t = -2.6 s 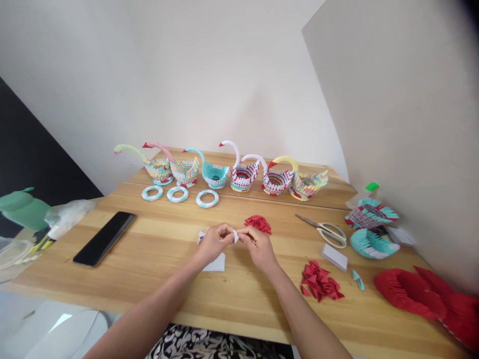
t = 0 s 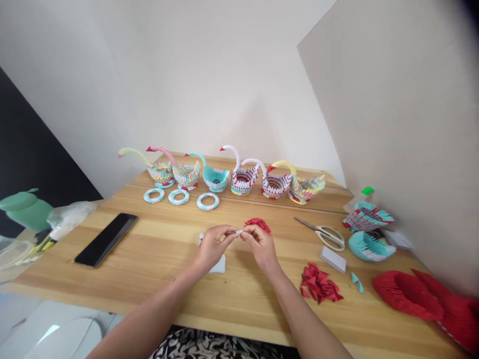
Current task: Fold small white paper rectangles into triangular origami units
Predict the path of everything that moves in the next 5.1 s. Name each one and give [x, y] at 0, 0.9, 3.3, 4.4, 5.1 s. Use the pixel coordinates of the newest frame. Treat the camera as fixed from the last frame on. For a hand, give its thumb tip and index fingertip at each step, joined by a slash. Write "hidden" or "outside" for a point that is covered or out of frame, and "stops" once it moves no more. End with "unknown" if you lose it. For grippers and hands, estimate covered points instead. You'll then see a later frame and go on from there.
small folded white paper unit: [239, 232] [241, 235] [228, 225] [234, 232] [234, 232]
scissors with cream handles: [321, 231] [321, 231] [321, 232] [255, 265] [259, 269]
left hand: [237, 234]/[240, 233] [239, 233]/[240, 236] [227, 223]/[229, 226] [232, 228]/[235, 232] [232, 227]/[234, 231]
right hand: [243, 232]/[242, 235] [243, 234]/[242, 237] [325, 233]/[319, 226] [268, 273]/[257, 257] [269, 277]/[260, 262]

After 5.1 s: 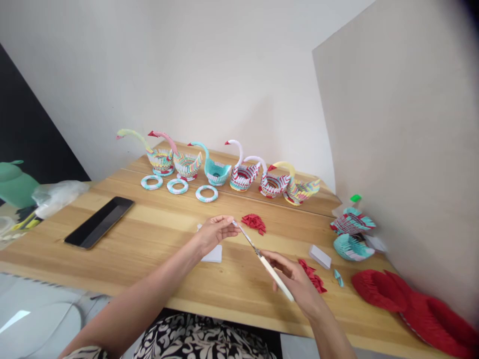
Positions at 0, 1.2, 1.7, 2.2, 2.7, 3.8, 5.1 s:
scissors with cream handles: [262, 257] [257, 255] [258, 258] [257, 257] [256, 254] [251, 251] [295, 224]
right hand: [267, 267]/[257, 253] [264, 266]/[256, 254] [263, 264]/[256, 255] [262, 264]/[255, 254] [264, 266]/[256, 251] [256, 259]/[249, 247] unknown

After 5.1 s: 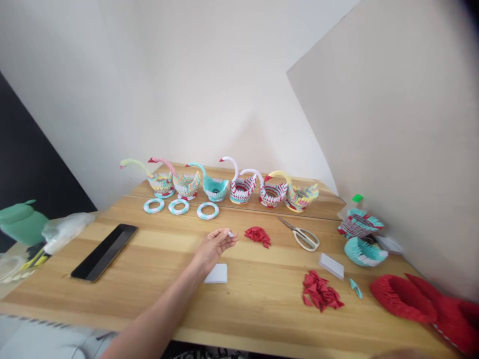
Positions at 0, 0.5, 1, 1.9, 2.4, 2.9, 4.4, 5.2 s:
small folded white paper unit: [231, 234] [231, 236] [231, 234] [237, 243] [233, 248] [236, 244] stops
left hand: [229, 230]/[230, 233] [230, 231]/[231, 234] [230, 232]/[229, 234] [222, 247]/[223, 238] [212, 247]/[216, 241] [236, 244]/[236, 245] [237, 246]/[235, 249] [235, 247]/[235, 250]

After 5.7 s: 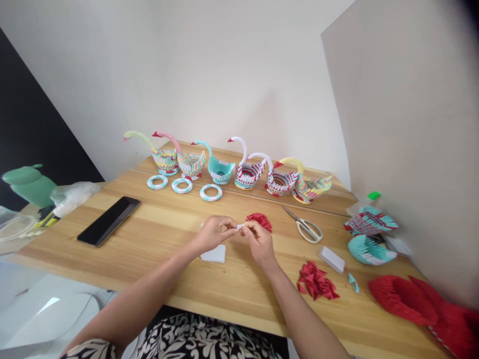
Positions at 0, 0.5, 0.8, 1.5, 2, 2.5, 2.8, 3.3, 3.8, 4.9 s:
white paper rectangle: hidden hidden hidden [212, 251] [212, 251] [211, 251] [211, 251] [234, 226] [234, 220] [239, 224]
left hand: [236, 230]/[236, 233] [238, 226]/[235, 230] [238, 225]/[235, 230] [208, 216]/[207, 222] [207, 217]/[212, 220] [216, 217]/[218, 214] [217, 215]/[220, 211] [232, 222]/[230, 225] [233, 218]/[229, 226] [238, 225]/[237, 226]
right hand: [244, 228]/[241, 231] [243, 228]/[240, 232] [243, 227]/[241, 231] [249, 344]/[242, 356] [215, 262]/[214, 253] [216, 257]/[214, 260] [214, 260]/[215, 262] [239, 228]/[238, 217] [242, 223]/[240, 225] [246, 223]/[244, 221]

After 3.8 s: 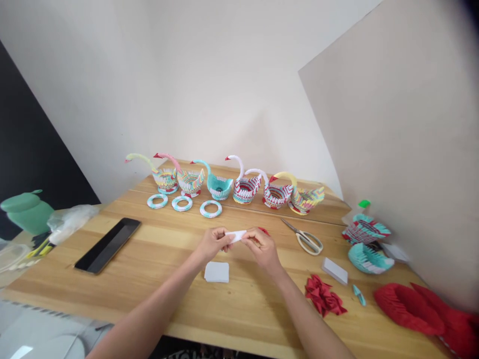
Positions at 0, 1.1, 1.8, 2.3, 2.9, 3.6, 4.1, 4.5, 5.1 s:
white paper rectangle: [236, 236] [241, 240] [240, 241] [240, 242] [239, 240] [240, 234] [236, 235] [238, 240] [242, 246]
left hand: [235, 235]/[231, 243] [240, 242]/[239, 243] [240, 242]/[239, 244] [241, 242]/[239, 245] [240, 241]/[236, 250] [239, 237]/[234, 245] [237, 233]/[232, 242] [240, 240]/[235, 249] [239, 247]/[243, 253]
right hand: [244, 239]/[242, 241] [247, 239]/[245, 237] [248, 239]/[246, 238] [248, 239]/[246, 239] [249, 239]/[247, 239] [248, 239]/[247, 233] [249, 242]/[243, 234] [244, 246]/[239, 248] [245, 243]/[244, 246]

